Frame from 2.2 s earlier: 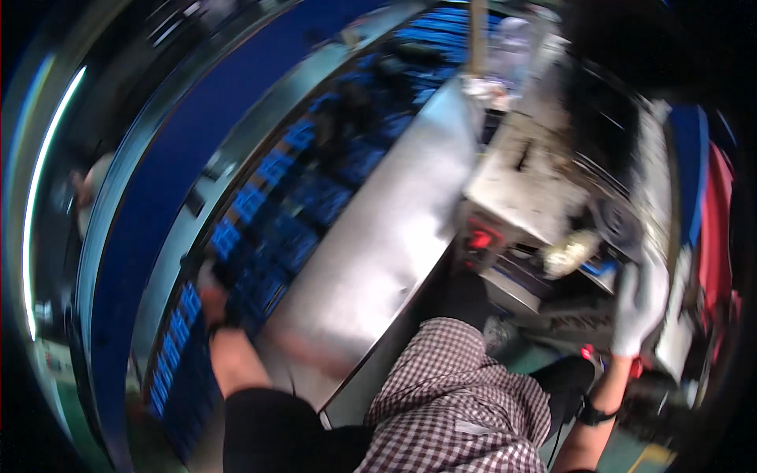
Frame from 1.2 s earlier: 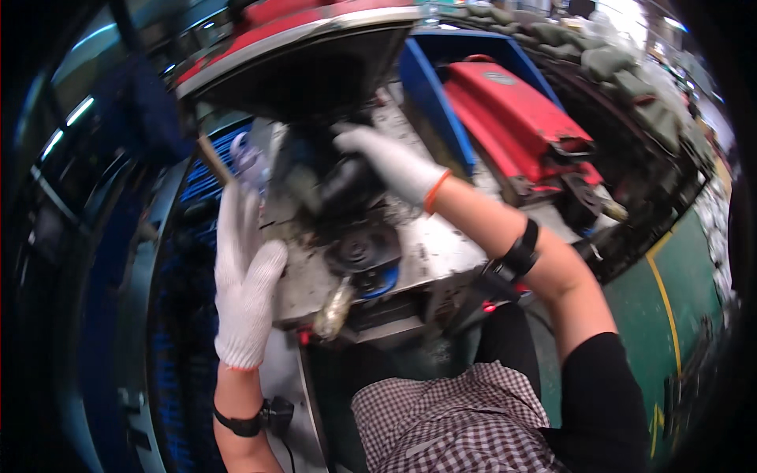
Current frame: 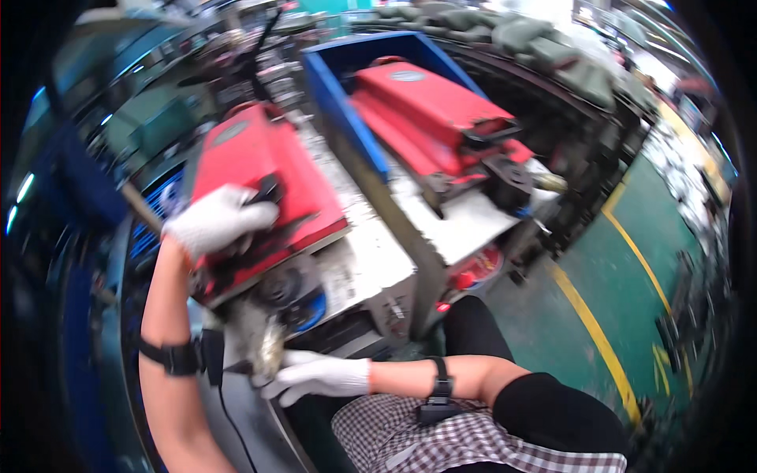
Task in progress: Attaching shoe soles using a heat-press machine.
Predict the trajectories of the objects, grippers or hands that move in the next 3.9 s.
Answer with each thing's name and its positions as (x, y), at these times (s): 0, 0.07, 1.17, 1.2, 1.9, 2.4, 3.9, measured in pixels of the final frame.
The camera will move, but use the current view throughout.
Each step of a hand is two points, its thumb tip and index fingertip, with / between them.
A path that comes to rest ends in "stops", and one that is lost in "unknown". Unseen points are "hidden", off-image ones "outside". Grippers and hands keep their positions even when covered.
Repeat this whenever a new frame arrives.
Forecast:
black shoe: hidden hidden hidden hidden (445, 121) (446, 105) (150, 433)
red press lid with black handle: (258, 189) (264, 189) (234, 234) stops
red press lid with black handle: (428, 116) (428, 116) (428, 116) (428, 116) (477, 37) (457, 15) hidden
press locking lever with taped handle: (276, 329) (272, 327) (299, 277) stops
press locking lever with taped handle: (530, 181) (530, 181) (523, 182) (522, 186) (522, 203) stops
left hand: (275, 214)/(257, 235) (279, 231)/(264, 247) (313, 168)/(312, 164) (342, 167)/(337, 157) (450, 44)/(445, 16) (437, 19)/outside (179, 427)/(160, 425)
right hand: (279, 373)/(255, 364) (272, 366)/(242, 355) (537, 174)/(537, 167) (537, 177)/(538, 167) (451, 141)/(452, 111) (465, 77)/(450, 98) (351, 254)/(338, 242)

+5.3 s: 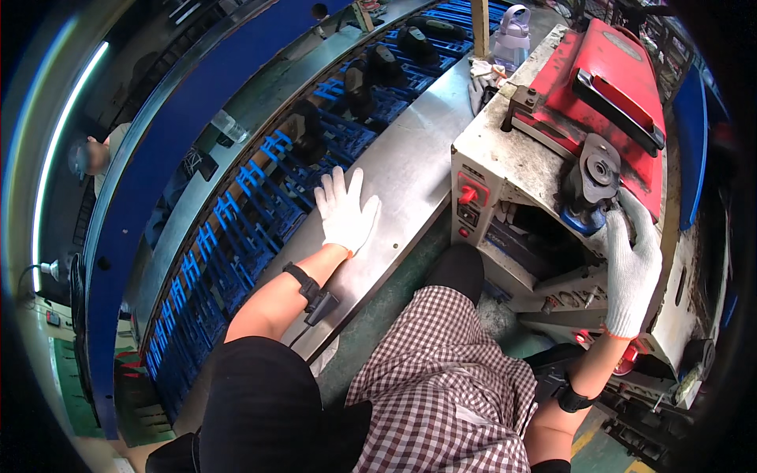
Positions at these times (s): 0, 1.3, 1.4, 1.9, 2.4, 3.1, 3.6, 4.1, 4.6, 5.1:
right hand: (617, 214)/(624, 194) (618, 213)/(625, 195) (616, 216)/(624, 198) (616, 216)/(625, 197) (617, 215)/(624, 196) (619, 215)/(624, 197) (619, 213)/(624, 197) (607, 214)/(616, 197) stops

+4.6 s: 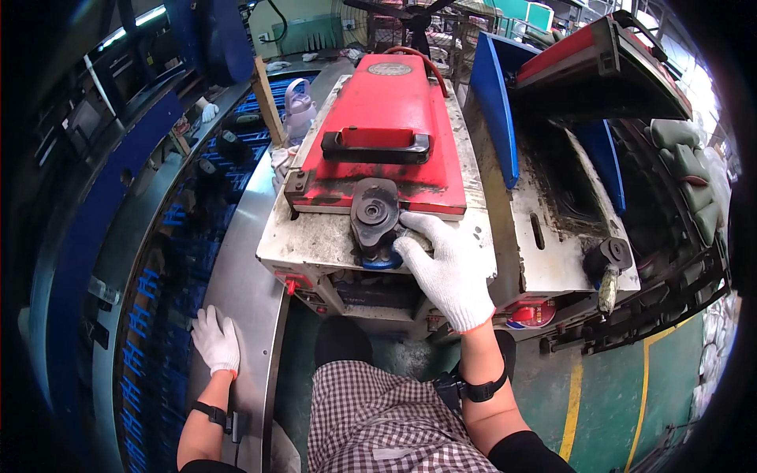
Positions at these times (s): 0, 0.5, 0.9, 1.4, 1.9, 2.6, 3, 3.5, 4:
left hand: (226, 321)/(210, 307) (225, 321)/(210, 307) (225, 321)/(210, 308) (227, 322)/(211, 308) (228, 321)/(212, 308) (227, 321)/(212, 308) (227, 320)/(213, 308) (154, 346)/(134, 360) (121, 373)/(136, 400)
right hand: (401, 243)/(408, 219) (399, 243)/(406, 219) (400, 241)/(407, 218) (398, 242)/(406, 219) (402, 242)/(408, 218) (403, 243)/(408, 219) (403, 241)/(409, 217) (428, 224)/(427, 208) (457, 217)/(455, 204)

